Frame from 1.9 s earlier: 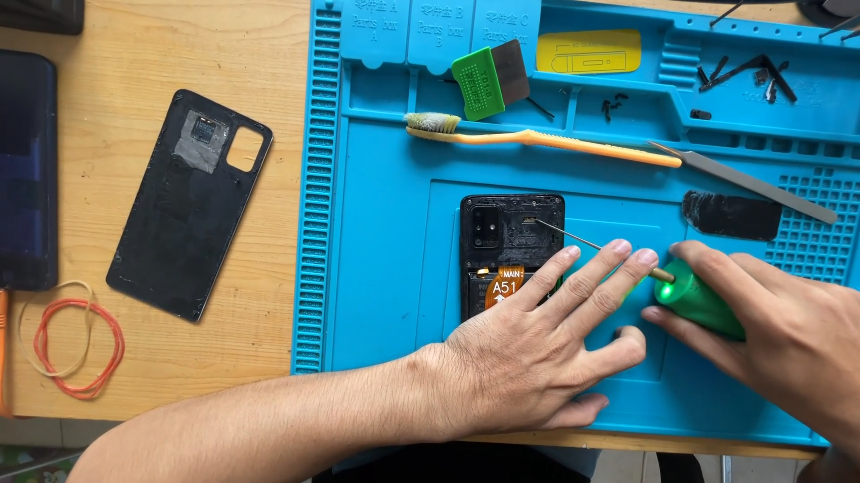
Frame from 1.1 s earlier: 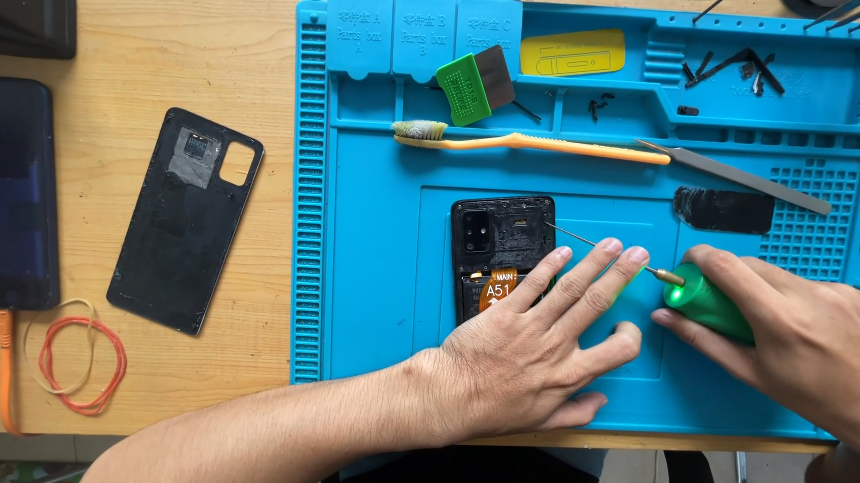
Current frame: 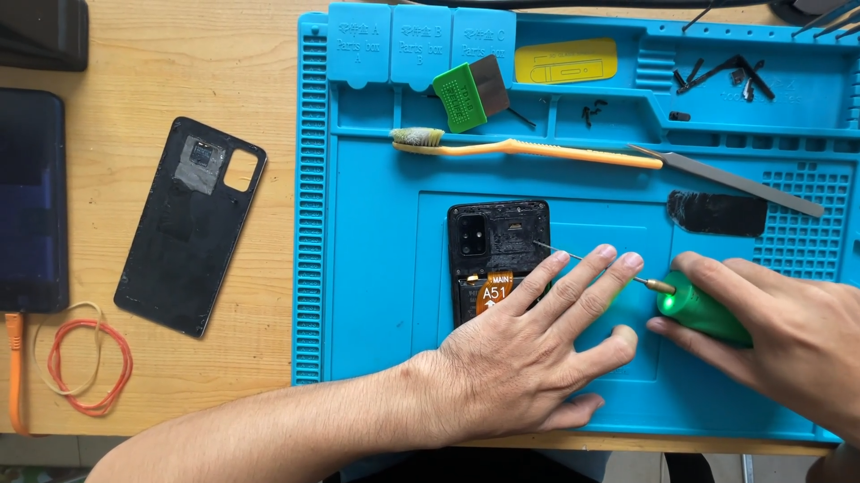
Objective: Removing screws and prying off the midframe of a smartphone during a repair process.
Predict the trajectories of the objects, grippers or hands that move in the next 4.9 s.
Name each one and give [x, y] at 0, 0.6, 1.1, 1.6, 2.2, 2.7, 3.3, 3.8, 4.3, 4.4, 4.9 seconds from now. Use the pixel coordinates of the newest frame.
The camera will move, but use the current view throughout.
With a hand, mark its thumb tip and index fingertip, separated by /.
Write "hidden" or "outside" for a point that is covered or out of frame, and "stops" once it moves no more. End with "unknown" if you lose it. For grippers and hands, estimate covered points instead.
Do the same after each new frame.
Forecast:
green rotary tool with thin metal rod: [695, 306] [687, 277] [697, 261] [659, 255] [362, 128] [412, 171] [469, 208] [475, 218] [495, 225] [498, 225] [463, 204]
flat metal scalpel: [735, 182] [735, 182] [735, 182] [735, 182] [706, 153] [714, 142] [730, 189] [711, 194] [789, 158] [798, 152] [859, 203]
left hand: [602, 396]/[614, 337] [609, 381]/[624, 362] [615, 420]/[598, 415] [501, 265]/[496, 228] [412, 165]/[369, 94] [429, 201]/[409, 129] [479, 236]/[483, 163] [482, 242]/[493, 169] [507, 264]/[511, 180] [510, 268]/[515, 181] [485, 245]/[474, 161]
right hand: [660, 328]/[681, 267] [664, 304]/[671, 237] [659, 289]/[674, 227] [618, 290]/[624, 215] [692, 168]/[706, 126] [715, 170]/[713, 140] [708, 207]/[715, 161] [693, 208]/[698, 176] [777, 168]/[794, 149] [787, 164]/[808, 142] outside

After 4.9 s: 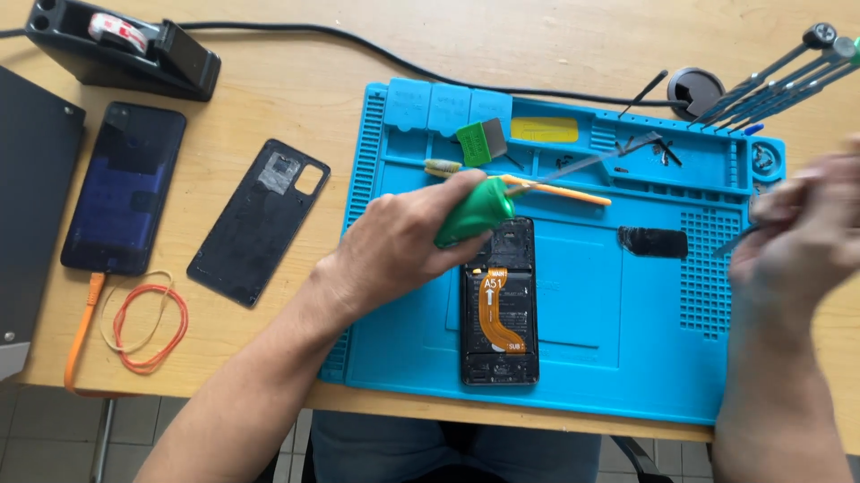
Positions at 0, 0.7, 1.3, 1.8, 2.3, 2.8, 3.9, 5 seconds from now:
green rotary tool with thin metal rod: [478, 211] [481, 203] [487, 209] [483, 208] [477, 202] [463, 190] [221, 63] [216, 96]
black phone back cover: [259, 223] [259, 223] [259, 223] [259, 223] [259, 223] [259, 223] [259, 223] [194, 366]
flat metal scalpel: [742, 237] [592, 223] [590, 223] [618, 224] [603, 243] stops
left hand: [492, 242]/[488, 182] [495, 232]/[487, 168] [496, 237]/[493, 178] [491, 236]/[498, 171] [489, 233]/[482, 170] [480, 215]/[465, 156] [266, 68]/[194, 21] [169, 361]/[219, 290]
right hand: [813, 158]/[810, 157] [568, 227]/[568, 200] [569, 229]/[566, 206] [547, 230]/[544, 228] [583, 160]/[589, 164] [593, 145]/[603, 169] [632, 152]/[641, 162] outside

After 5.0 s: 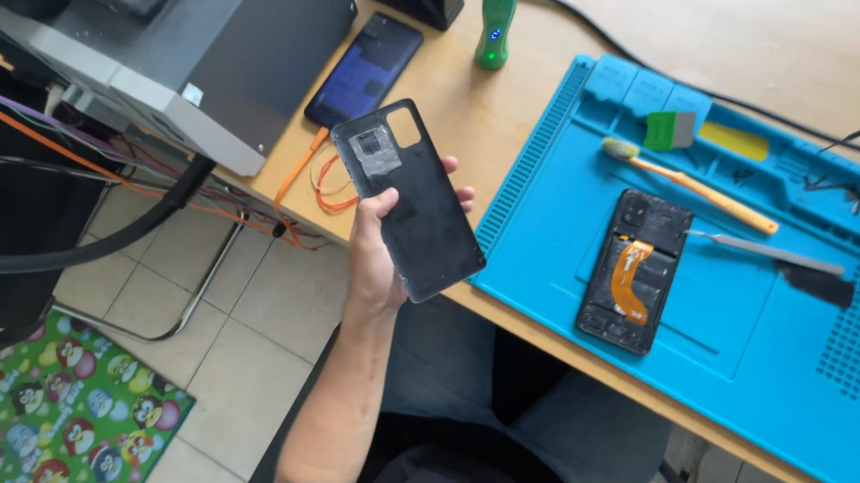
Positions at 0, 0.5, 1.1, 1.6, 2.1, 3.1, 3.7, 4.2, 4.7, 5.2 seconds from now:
green rotary tool with thin metal rod: [496, 24] [496, 24] outside [747, 220] [691, 235] [676, 243] [646, 263] [642, 274] stops
black phone back cover: [408, 201] [377, 211] [378, 127] [622, 19] [591, 43] [573, 44] [545, 40] [551, 44] stops
left hand: [398, 189]/[440, 157] [342, 195]/[414, 177] [333, 121]/[407, 84] outside [548, 22]/[633, 11] [531, 31]/[615, 8] [502, 39]/[582, 0] [509, 41]/[591, 6] stops
right hand: outside [556, 143]/[548, 141] [556, 14]/outside [698, 241]/[738, 182] [650, 253]/[687, 202] [636, 266]/[666, 212] [612, 276]/[634, 241] [610, 278]/[617, 263] [609, 278]/[615, 267] [606, 283]/[611, 270]

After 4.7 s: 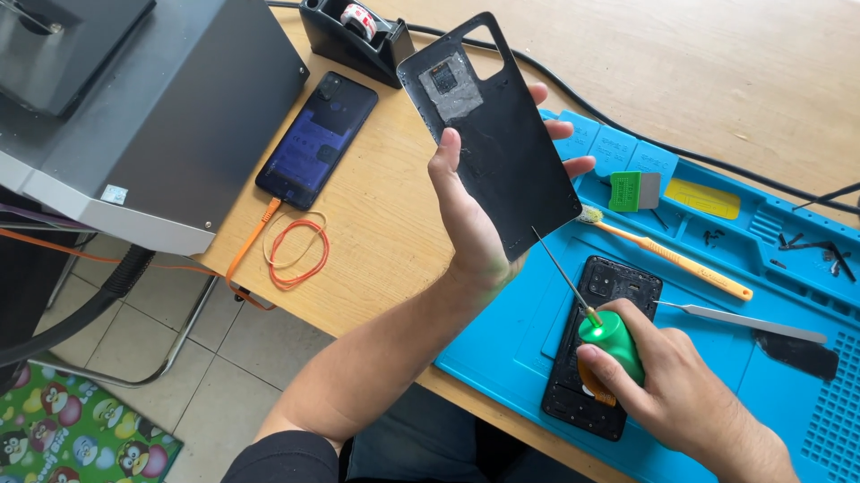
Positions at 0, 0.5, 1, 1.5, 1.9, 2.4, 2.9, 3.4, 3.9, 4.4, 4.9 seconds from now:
green rotary tool with thin metal rod: [611, 346] [608, 349] [611, 350] [603, 356] [590, 360] [554, 398] outside outside outside outside outside
black phone back cover: [490, 137] [493, 137] [495, 138] [499, 135] [493, 135] [437, 150] [364, 259] [347, 310] [333, 316] [334, 318] [338, 321]
left hand: [445, 130]/[526, 89] [449, 128]/[533, 91] [449, 128]/[536, 90] [451, 130]/[539, 90] [444, 140]/[517, 82] [381, 178]/[448, 76] [305, 305]/[358, 189] [282, 352]/[348, 238] [267, 355]/[336, 247] [268, 355]/[339, 249] [271, 356]/[346, 253]
right hand: [577, 354]/[586, 335] [574, 359]/[582, 338] [578, 358]/[583, 335] [574, 370]/[580, 332] [563, 375]/[568, 333] [526, 409]/[520, 394] outside outside outside outside outside

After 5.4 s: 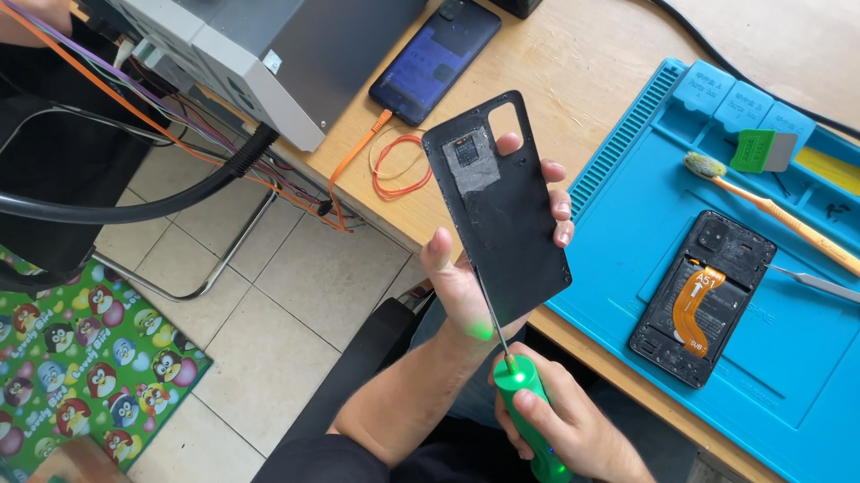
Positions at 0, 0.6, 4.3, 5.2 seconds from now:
green rotary tool with thin metal rod: [527, 405] [525, 403] outside [825, 285]
black phone back cover: [497, 209] [496, 210] outside [698, 82]
left hand: [439, 228]/[512, 146] [448, 229]/[508, 151] [765, 477]/[720, 453] [709, 31]/outside
right hand: [507, 387]/[496, 396] [508, 384]/[495, 392] outside [772, 298]/[823, 229]

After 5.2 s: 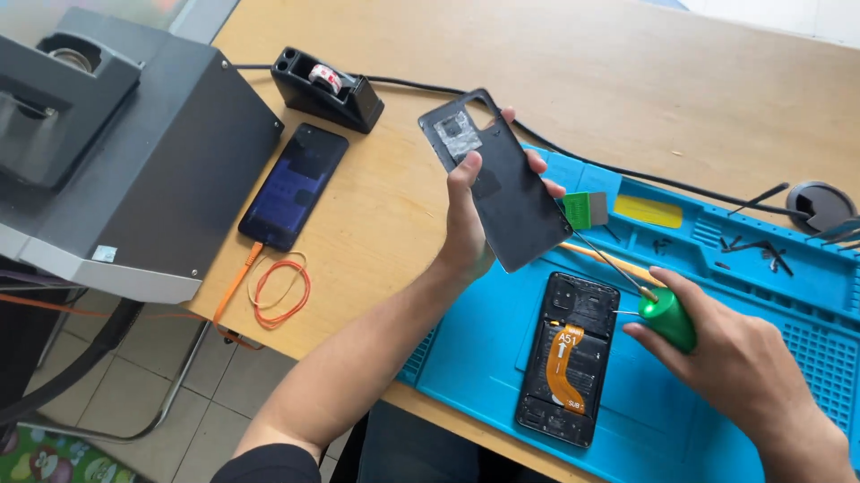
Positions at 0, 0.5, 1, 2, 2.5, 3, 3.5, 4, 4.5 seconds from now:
green rotary tool with thin metal rod: [669, 319] [678, 320] [677, 319] [657, 295] [643, 290] [665, 291] [735, 286] [786, 275] [817, 276]
black phone back cover: [496, 181] [520, 195] [535, 249] [558, 280] stops
left hand: [476, 152]/[511, 114] [515, 158]/[552, 133] [551, 234]/[520, 233] [573, 194]/[563, 203] [558, 182]/[548, 192] [556, 204]/[545, 208] [530, 174]/[516, 192] [654, 235]/[676, 233] [674, 252]/[656, 204]
right hand: [634, 339]/[654, 268] [643, 342]/[666, 269] [640, 339]/[664, 270] [640, 318]/[663, 250] [635, 318]/[643, 250] [663, 323]/[648, 260] [723, 311]/[728, 247] [766, 290]/[797, 232] [773, 284]/[858, 233]

